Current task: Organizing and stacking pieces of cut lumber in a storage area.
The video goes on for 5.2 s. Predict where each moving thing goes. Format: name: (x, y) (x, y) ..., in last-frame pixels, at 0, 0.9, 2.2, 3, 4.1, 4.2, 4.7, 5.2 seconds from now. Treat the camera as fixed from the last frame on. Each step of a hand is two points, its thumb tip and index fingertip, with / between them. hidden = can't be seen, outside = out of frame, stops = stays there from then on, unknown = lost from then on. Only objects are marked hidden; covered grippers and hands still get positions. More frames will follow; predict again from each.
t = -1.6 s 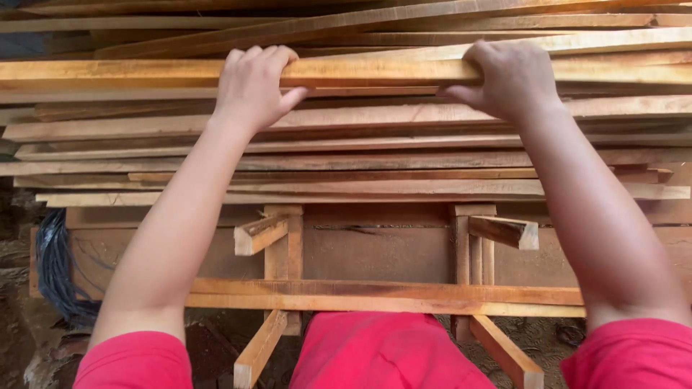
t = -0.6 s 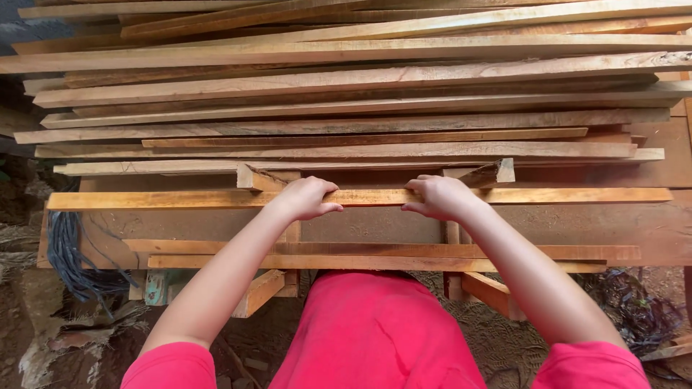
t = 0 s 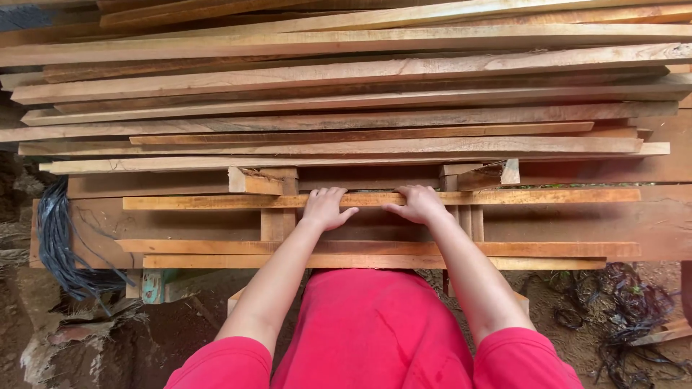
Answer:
orange wooden slat: (376, 200) (370, 235) (363, 233) (362, 239) (360, 237) (360, 236) (363, 235) (363, 230)
left hand: (353, 209)/(344, 191) (358, 253)/(340, 221) (357, 254)/(340, 218) (357, 256)/(338, 226) (354, 269)/(339, 226) (346, 275)/(339, 223) (350, 273)/(340, 225) (348, 269)/(338, 223)
right hand: (387, 208)/(399, 194) (365, 237)/(384, 234) (368, 237)/(372, 230) (361, 246)/(376, 238) (359, 254)/(366, 230) (358, 259)/(365, 229) (355, 242)/(378, 240) (353, 236)/(377, 233)

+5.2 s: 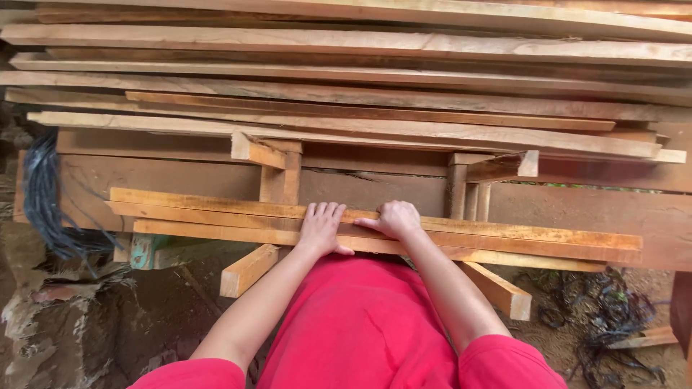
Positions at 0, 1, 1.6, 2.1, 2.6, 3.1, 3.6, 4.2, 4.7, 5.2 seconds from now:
dark-stained brown wooden slat: hidden outside outside outside (395, 149) (396, 176) (388, 181) (387, 184) (378, 199) (379, 201)
left hand: (348, 254)/(343, 207) outside/(358, 6) outside outside (337, 153)/(320, 165) (335, 181)/(329, 165) (337, 187)/(333, 169) (372, 229)/(351, 176) (371, 230)/(352, 185) (367, 239)/(362, 204)
right hand: (358, 223)/(381, 221) outside/(468, 14) outside outside (446, 150)/(456, 168) (420, 190)/(422, 172) (392, 186)/(408, 176) (383, 183)/(391, 181) (380, 200)/(388, 198) (373, 202)/(388, 203)

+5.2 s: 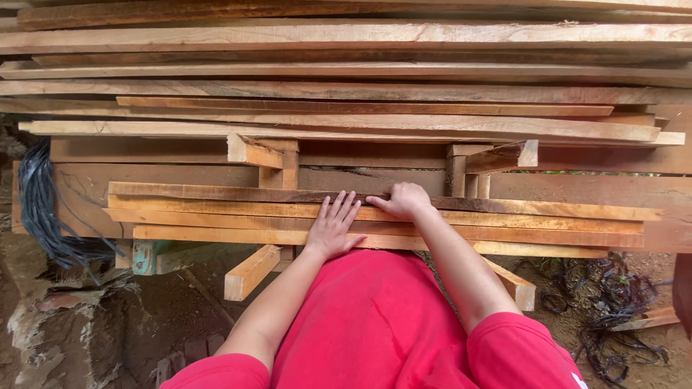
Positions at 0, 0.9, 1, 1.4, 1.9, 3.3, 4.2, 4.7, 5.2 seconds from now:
dark-stained brown wooden slat: (375, 200) (380, 178) (382, 177) (382, 182) (376, 198) (376, 199) (381, 197) stops
long pale wooden slat: (362, 36) (362, 36) (362, 36) (362, 36) (362, 36) (362, 36) (362, 36) (384, 30) (383, 51)
left hand: (365, 238)/(358, 203) (364, 236)/(358, 202) (363, 235)/(358, 202) (363, 233)/(357, 199) (365, 231)/(358, 197) (359, 211)/(347, 192) (361, 91)/(355, 82) (329, 43)/(320, 19) (334, 68)/(324, 40)
right hand: (369, 201)/(385, 201) (378, 191)/(387, 171) (378, 191)/(389, 169) (372, 183)/(385, 177) (369, 207)/(385, 202) (363, 205)/(384, 204) (415, 71)/(421, 63) (429, 45)/(442, 13) (422, 72)/(453, 29)

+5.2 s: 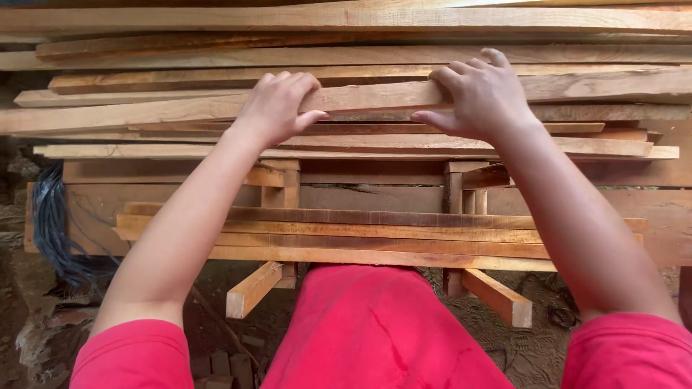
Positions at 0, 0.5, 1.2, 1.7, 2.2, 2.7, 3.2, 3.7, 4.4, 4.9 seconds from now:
long pale wooden slat: (370, 97) (382, 204) (376, 202) (377, 201) (374, 214) (369, 223) (372, 238) (377, 244) (379, 264) (383, 264)
left hand: (323, 113)/(312, 87) (353, 227)/(346, 202) (353, 210)/(354, 198) (348, 207)/(347, 195) (352, 213)/(339, 204) (349, 233)/(335, 216) (348, 248)/(337, 233) (345, 254)/(338, 236) (334, 272)/(334, 254) (333, 272)/(335, 254)
right hand: (409, 118)/(439, 74) (416, 219)/(439, 207) (404, 213)/(408, 206) (399, 211)/(402, 201) (370, 215)/(385, 213) (370, 236)/(384, 217) (375, 249)/(382, 229) (381, 255)/(386, 238) (380, 274)/(379, 257) (385, 274)/(381, 257)

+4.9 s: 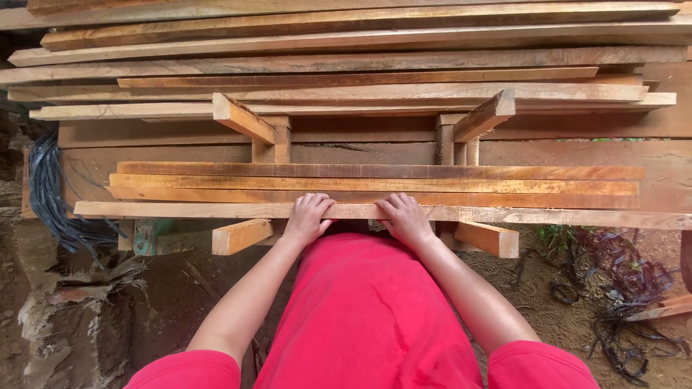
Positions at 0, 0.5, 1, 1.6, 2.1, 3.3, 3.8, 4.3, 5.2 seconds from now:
golden-brown wooden slat: (357, 22) (357, 22) (357, 22) (357, 22) (357, 22) (357, 22) (357, 22) (357, 22) (364, 3)
left hand: (330, 221)/(332, 203) (329, 223)/(330, 205) (327, 224)/(327, 205) (329, 226)/(329, 206) (328, 227)/(329, 209) (337, 227)/(335, 209) (342, 182)/(329, 163) (355, 198)/(333, 160) (335, 43)/(324, 2)
right hand: (382, 221)/(379, 203) (379, 222)/(375, 202) (376, 224)/(372, 204) (380, 225)/(376, 208) (378, 224)/(376, 207) (373, 226)/(372, 208) (375, 181)/(388, 163) (375, 150)/(386, 151) (407, 45)/outside

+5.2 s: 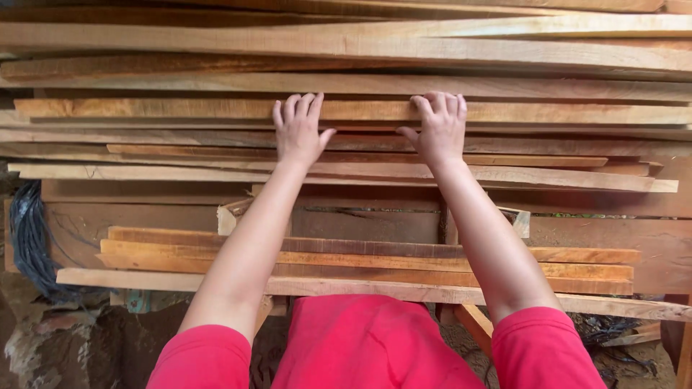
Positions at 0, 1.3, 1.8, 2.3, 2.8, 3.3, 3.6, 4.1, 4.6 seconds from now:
golden-brown wooden slat: (362, 110) (370, 231) (370, 239) (369, 240) (364, 255) (364, 272) (364, 278) (363, 279) (362, 286)
left hand: (332, 131)/(321, 95) (343, 241)/(343, 220) (341, 233)/(329, 227) (342, 240)/(328, 230) (336, 263)/(333, 245) (336, 275)/(331, 258) (339, 281)/(330, 270) (339, 288)/(336, 269) (345, 292)/(342, 270)
right hand: (404, 135)/(416, 99) (401, 248)/(407, 227) (390, 241)/(406, 237) (386, 248)/(407, 235) (385, 266)/(397, 249) (384, 282)/(395, 265) (383, 287)/(394, 276) (382, 291)/(386, 271) (374, 295)/(381, 275)

